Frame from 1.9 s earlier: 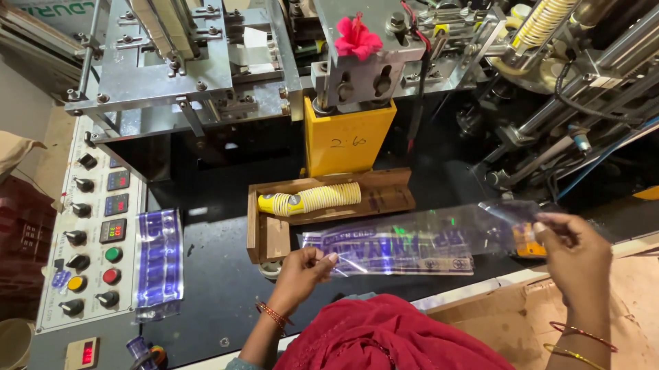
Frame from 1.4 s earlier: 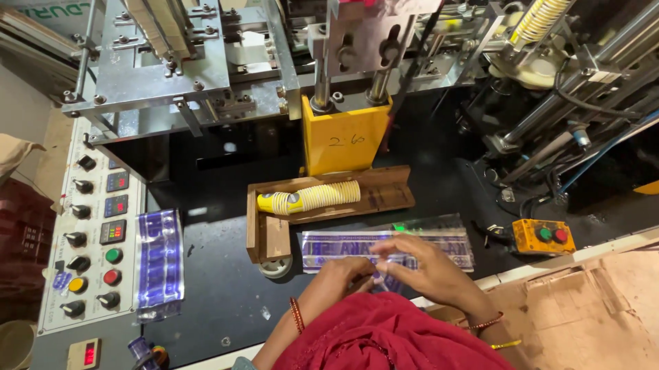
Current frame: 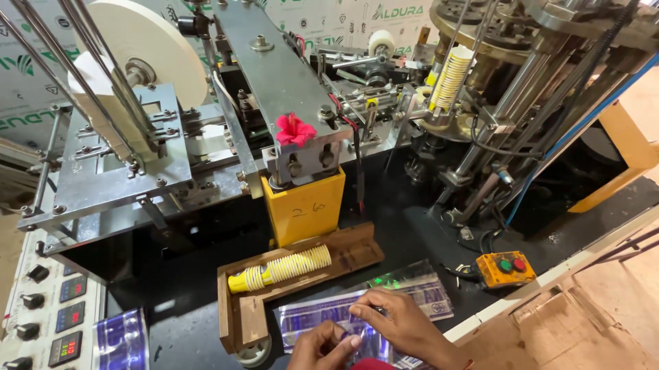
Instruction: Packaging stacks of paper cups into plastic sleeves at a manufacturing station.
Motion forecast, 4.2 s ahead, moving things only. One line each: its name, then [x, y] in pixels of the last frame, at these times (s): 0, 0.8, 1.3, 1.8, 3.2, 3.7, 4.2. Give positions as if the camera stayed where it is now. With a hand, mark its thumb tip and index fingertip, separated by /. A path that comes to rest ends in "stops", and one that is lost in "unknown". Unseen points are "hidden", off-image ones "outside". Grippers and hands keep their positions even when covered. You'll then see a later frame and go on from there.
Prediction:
clear plastic sleeve with purple print: [367, 341] [343, 329] [347, 316] [339, 311] hidden hidden [312, 345]
short stack of yellow paper cups: [451, 79] [451, 79] [451, 79] [451, 79] [457, 62] [482, 32] hidden
left hand: [352, 337]/[340, 349] [350, 333]/[330, 344] [348, 326]/[327, 342] [334, 320]/[320, 331] unknown
right hand: [356, 312]/[358, 308] [348, 321]/[358, 322] [356, 310]/[355, 307] [354, 310]/[358, 303] [445, 83]/[485, 61] [457, 42]/[512, 30] [438, 72]/[489, 42]

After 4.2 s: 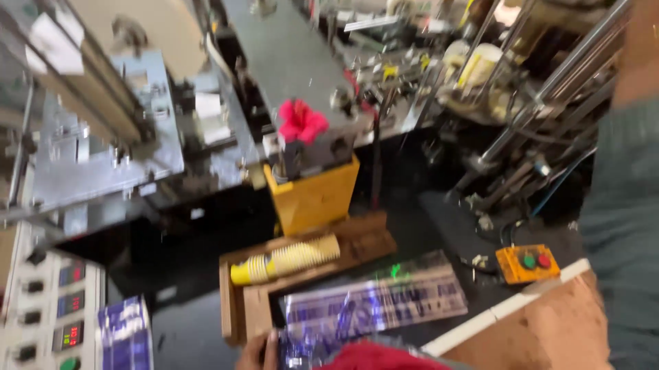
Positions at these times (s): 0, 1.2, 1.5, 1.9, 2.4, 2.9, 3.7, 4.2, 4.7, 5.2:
clear plastic sleeve with purple print: [324, 337] [331, 339] [326, 342] [327, 342] [319, 340] [315, 342] [298, 333] [315, 308] [293, 340] [290, 309]
long stack of yellow paper cups: [286, 260] [293, 263] [295, 261] [296, 267] [294, 270] [294, 270] [337, 316] [372, 339] [359, 356] [346, 367]
single yellow paper cup: hidden hidden hidden hidden [364, 246] [358, 253] [357, 297] stops
single yellow paper cup: hidden hidden hidden hidden hidden [382, 243] [388, 304] stops
left hand: [272, 340]/[269, 338] [283, 343]/[280, 344] [282, 340]/[279, 343] [282, 336]/[279, 338] [272, 317]/[268, 320] [268, 309]/[265, 312] [287, 292]/[285, 282] [299, 240]/[296, 235] [281, 257]/[280, 247] [282, 305]/[281, 298]
right hand: [487, 51]/[557, 12] [355, 240]/[351, 243] [365, 239]/[359, 232] [358, 244]/[356, 238] [368, 247]/[366, 243] [369, 247]/[362, 240] [361, 324]/[348, 306] [344, 311]/[323, 260] [319, 319]/[298, 263] [315, 329]/[303, 275]

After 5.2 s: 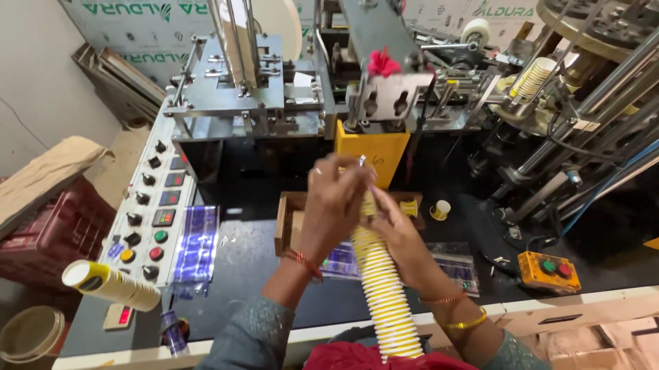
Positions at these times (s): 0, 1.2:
clear plastic sleeve with purple print: [364, 185] [395, 266]
long stack of yellow paper cups: [381, 277] [390, 289]
left hand: [359, 181]/[360, 174] [406, 240]/[402, 214]
right hand: [371, 221]/[366, 190] [398, 253]/[391, 234]

